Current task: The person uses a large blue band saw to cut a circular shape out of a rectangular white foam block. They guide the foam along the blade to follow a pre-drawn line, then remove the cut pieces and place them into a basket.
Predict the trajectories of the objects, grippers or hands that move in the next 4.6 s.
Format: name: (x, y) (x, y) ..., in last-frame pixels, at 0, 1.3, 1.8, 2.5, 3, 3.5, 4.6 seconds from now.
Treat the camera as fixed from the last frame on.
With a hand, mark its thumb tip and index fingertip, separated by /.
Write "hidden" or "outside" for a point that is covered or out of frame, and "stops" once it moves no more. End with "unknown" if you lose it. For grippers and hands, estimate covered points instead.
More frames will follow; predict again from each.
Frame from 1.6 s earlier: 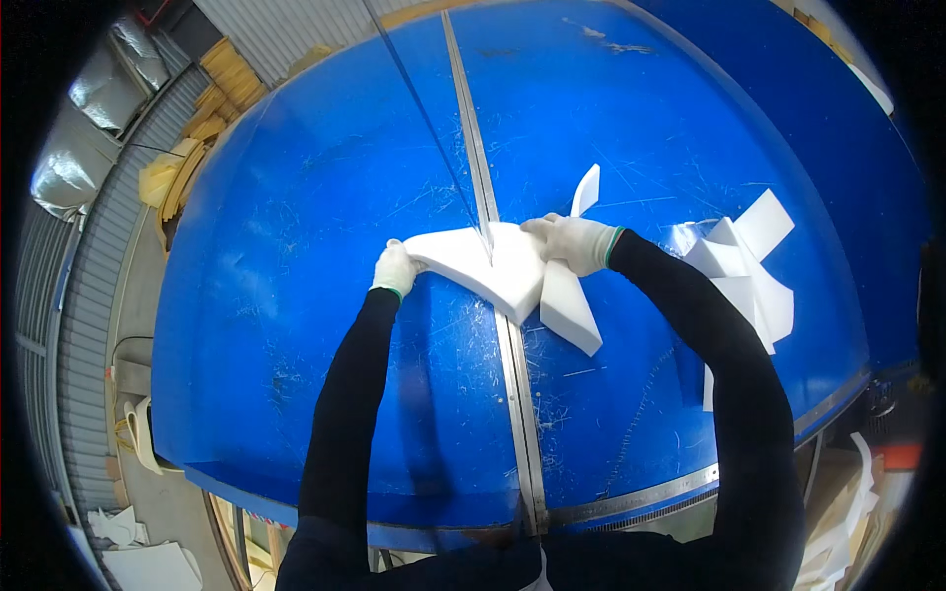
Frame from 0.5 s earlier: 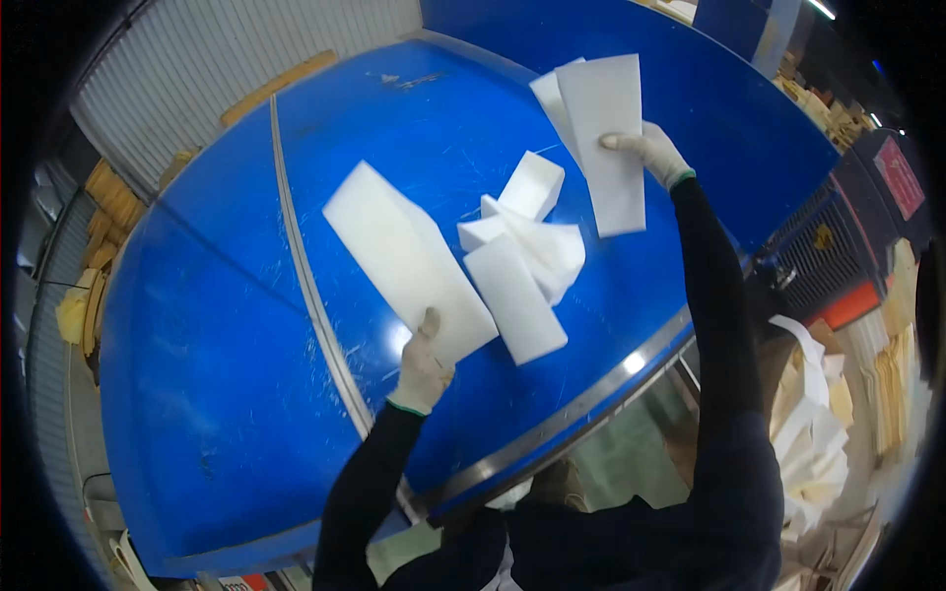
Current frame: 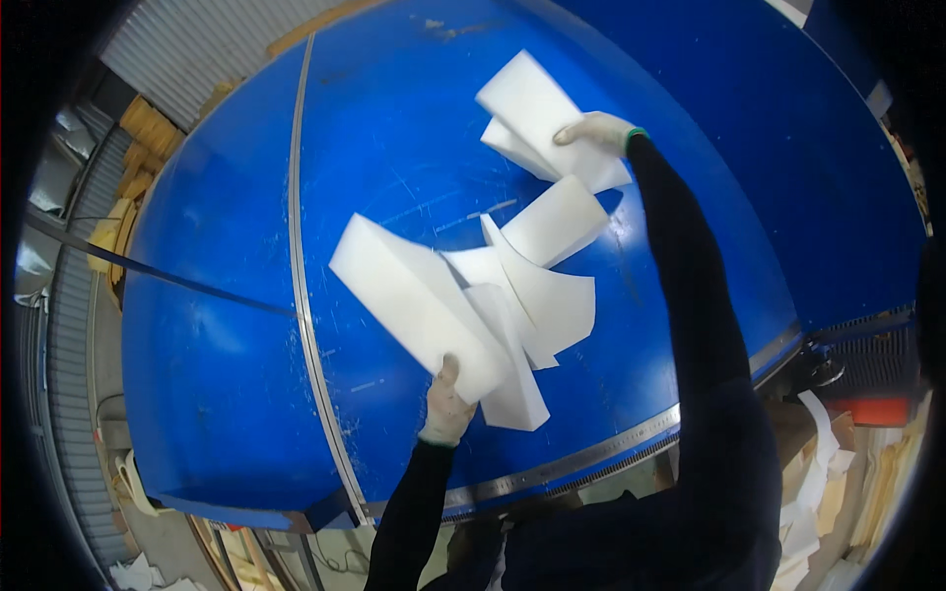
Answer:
thick white foam wedge: (417, 303) (473, 340) (518, 393) outside outside outside hidden
pair of flat white foam offcuts: (544, 121) (713, 428) (709, 498) outside outside outside outside
bunch of white foam scraps: (529, 288) (563, 432) (590, 478) outside outside outside outside
left hand: (443, 355)/(472, 343) (470, 388)/(501, 367) (504, 472)/(520, 450) outside outside outside outside
right hand: (557, 139)/(553, 136) (705, 451)/(705, 419) (669, 521)/(672, 492) outside outside outside outside

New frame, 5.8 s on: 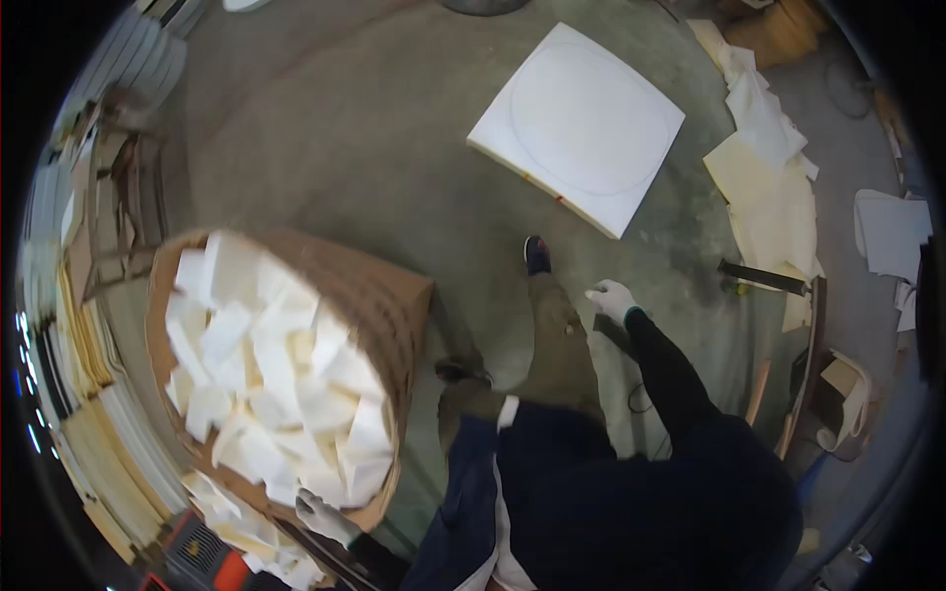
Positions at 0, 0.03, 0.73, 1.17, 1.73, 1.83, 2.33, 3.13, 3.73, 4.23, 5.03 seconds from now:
white foam block with drawn circle: (578, 127) (578, 127) (561, 159) (555, 112) outside (185, 21) hidden outside outside outside outside
left hand: (298, 497)/(301, 494) (305, 480)/(300, 484) (374, 363)/(341, 383) (394, 371)/(364, 373) (431, 473)/(407, 462) (428, 502)/(411, 496) (479, 582)/(478, 584) outside outside outside outside
right hand: (586, 305)/(596, 300) (588, 288)/(598, 286) (612, 224)/(610, 232) (599, 184)/(589, 179) unknown

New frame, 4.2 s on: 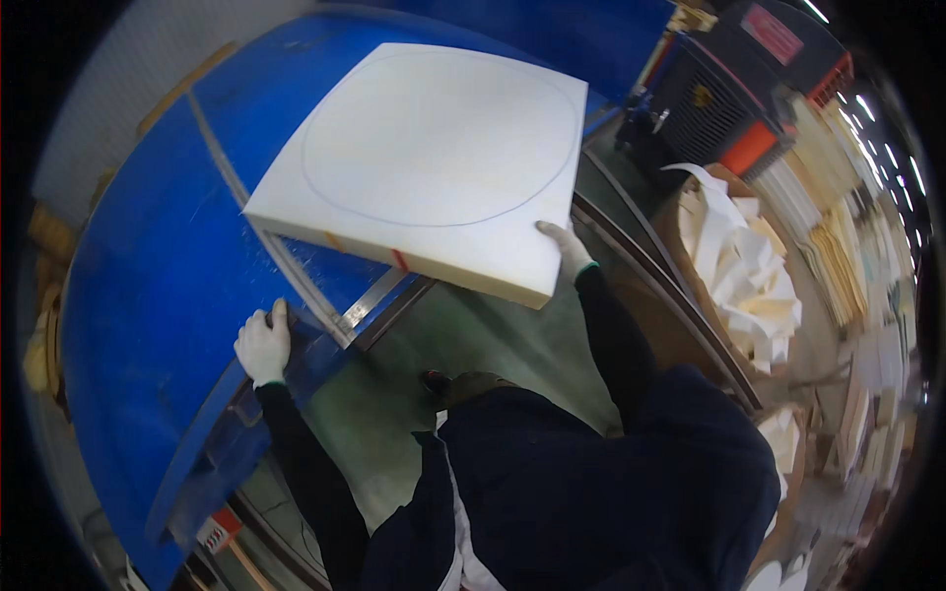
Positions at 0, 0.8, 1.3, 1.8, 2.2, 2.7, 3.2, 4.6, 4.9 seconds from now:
white foam block with drawn circle: (436, 160) (376, 167) (347, 172) (319, 162) (311, 156) (303, 151) (304, 151) (313, 129) (312, 134)
blue sliding saw table: (244, 199) (211, 215) (202, 192) (232, 179) stops
left hand: (283, 302)/(270, 323) (320, 314)/(277, 315) (318, 317)/(270, 302) (230, 255)/(240, 274) (224, 249)/(231, 257) (217, 236)/(227, 245) (220, 235)/(229, 241) (265, 199)/(272, 205) (270, 188)/(282, 191)
right hand: (544, 225)/(546, 212) (508, 211)/(491, 217) (471, 161)/(476, 178) (466, 161)/(470, 179) (441, 145)/(450, 161) (425, 134)/(434, 153) (425, 130)/(438, 147) (449, 83)/(458, 88) (458, 77)/(465, 80)

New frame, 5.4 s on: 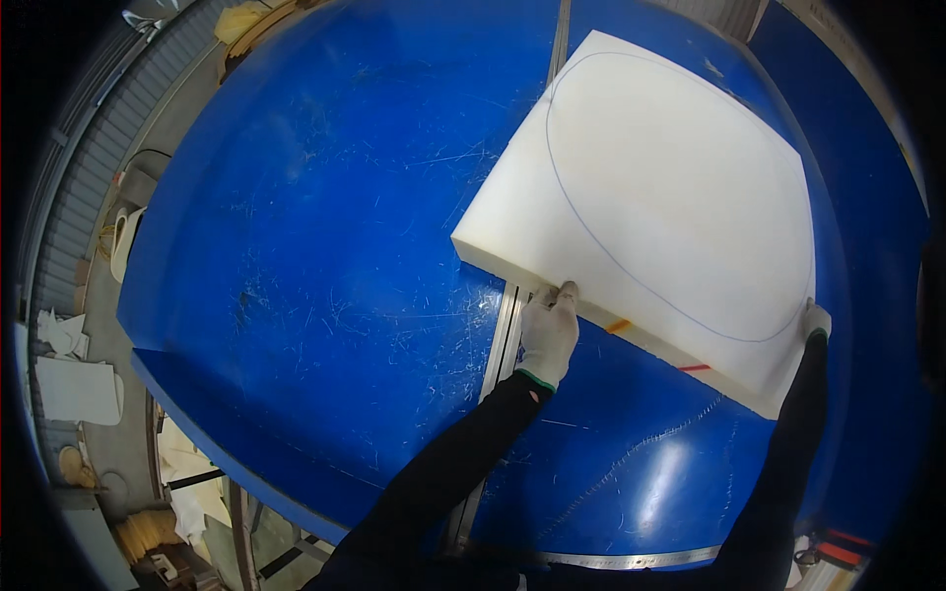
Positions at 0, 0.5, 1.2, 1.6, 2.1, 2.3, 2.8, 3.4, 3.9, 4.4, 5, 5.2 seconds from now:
white foam block with drawn circle: (661, 207) (667, 209) (678, 220) (673, 228) (678, 232) (683, 236) (681, 236) (681, 241) stops
left hand: (570, 283)/(575, 295) (569, 278)/(573, 294) (563, 270)/(569, 282) (544, 255)/(552, 273) (525, 228)/(531, 246) (524, 219)/(528, 237) (518, 198)/(521, 217) (514, 179)/(517, 192) (514, 164)/(514, 178) (593, 267)/(539, 247) (584, 274)/(543, 240) (582, 271)/(536, 238)
right hand: (811, 304)/(814, 302) (811, 304)/(813, 316) (815, 328)/(816, 328) (808, 338)/(803, 354) (800, 358)/(790, 378) (797, 367)/(785, 386) (789, 377)/(776, 398) (778, 393)/(762, 417) (763, 408)/(746, 428) (800, 392)/(781, 411) (798, 353)/(785, 378) (796, 358)/(782, 381)

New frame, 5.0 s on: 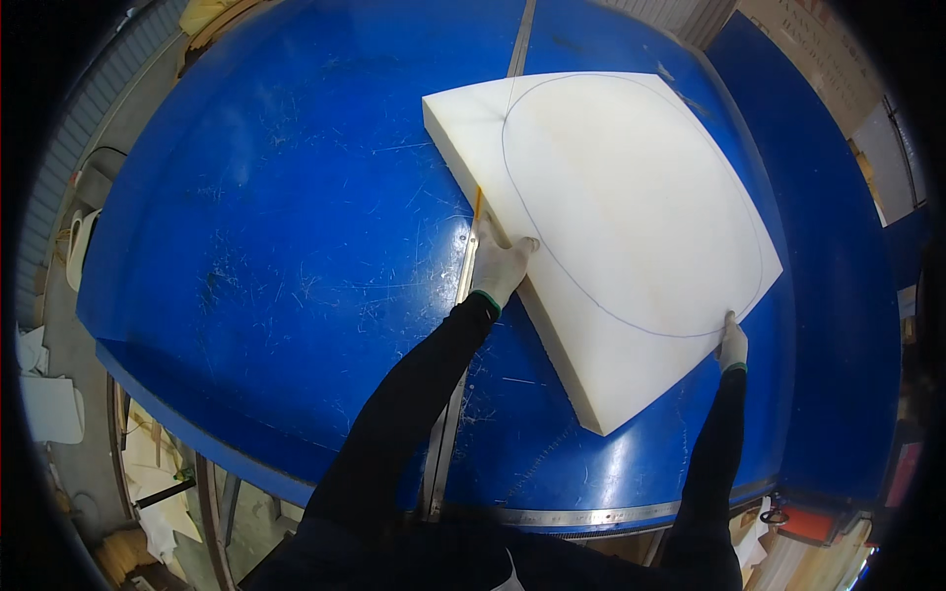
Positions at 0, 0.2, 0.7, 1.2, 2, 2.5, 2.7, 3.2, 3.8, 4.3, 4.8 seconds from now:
left hand: (530, 240)/(492, 215) (528, 237)/(486, 213) (519, 232)/(476, 210) (511, 217)/(469, 215) (493, 185)/(456, 193) (494, 271)/(465, 269) (493, 269)/(469, 271) (486, 256)/(467, 261) (478, 233)/(460, 237) (477, 210)/(461, 216) (475, 201)/(438, 186)
right hand: (732, 308)/(723, 331) (731, 312)/(721, 334) (726, 323)/(715, 346) (716, 340)/(701, 361) (688, 362)/(670, 388) (731, 351)/(710, 376) (727, 351)/(709, 373) (723, 358)/(704, 381) (716, 360)/(693, 383) (709, 362)/(686, 385) (702, 368)/(684, 403)

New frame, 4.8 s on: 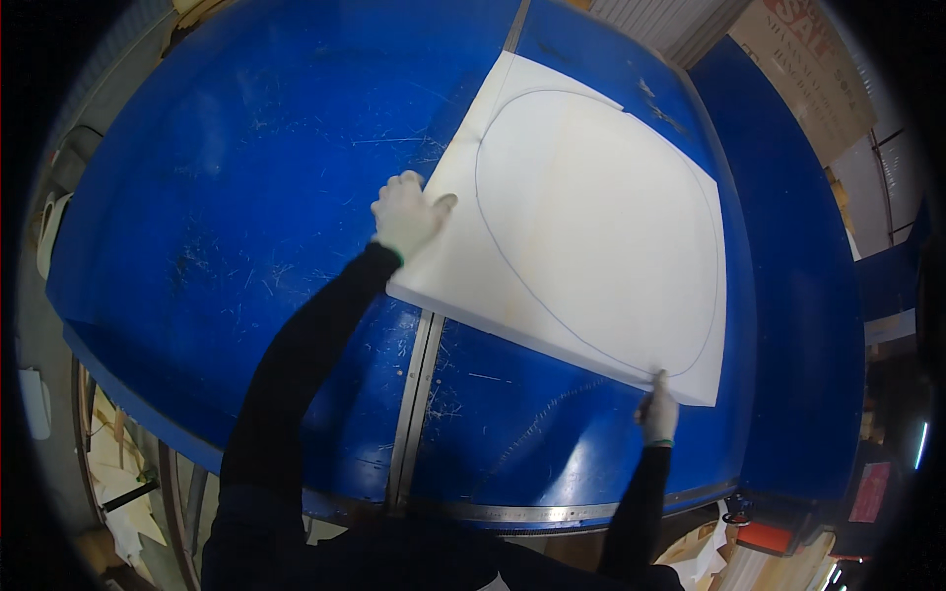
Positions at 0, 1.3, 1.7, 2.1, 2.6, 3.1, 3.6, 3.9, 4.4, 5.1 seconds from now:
white foam block with drawn circle: (584, 236) (586, 241) (591, 240) (591, 245) (591, 248) (589, 253) (591, 255) (590, 258) stops
left hand: (451, 200)/(415, 184) (459, 272)/(458, 281) (453, 259)/(451, 273) (445, 239)/(443, 259) (437, 213)/(435, 235) (430, 195)/(428, 218) (428, 177)/(427, 196) (428, 165)/(427, 185) (434, 149)/(433, 167) (417, 131)/(425, 148)
right hand: (666, 370)/(648, 404) (718, 378)/(705, 388) (713, 388)/(700, 396) (704, 400)/(689, 410) (687, 420)/(674, 430) (670, 438)/(658, 452) (650, 450)/(640, 464) (633, 462)/(622, 474) (611, 468)/(599, 478) (603, 463)/(583, 475)

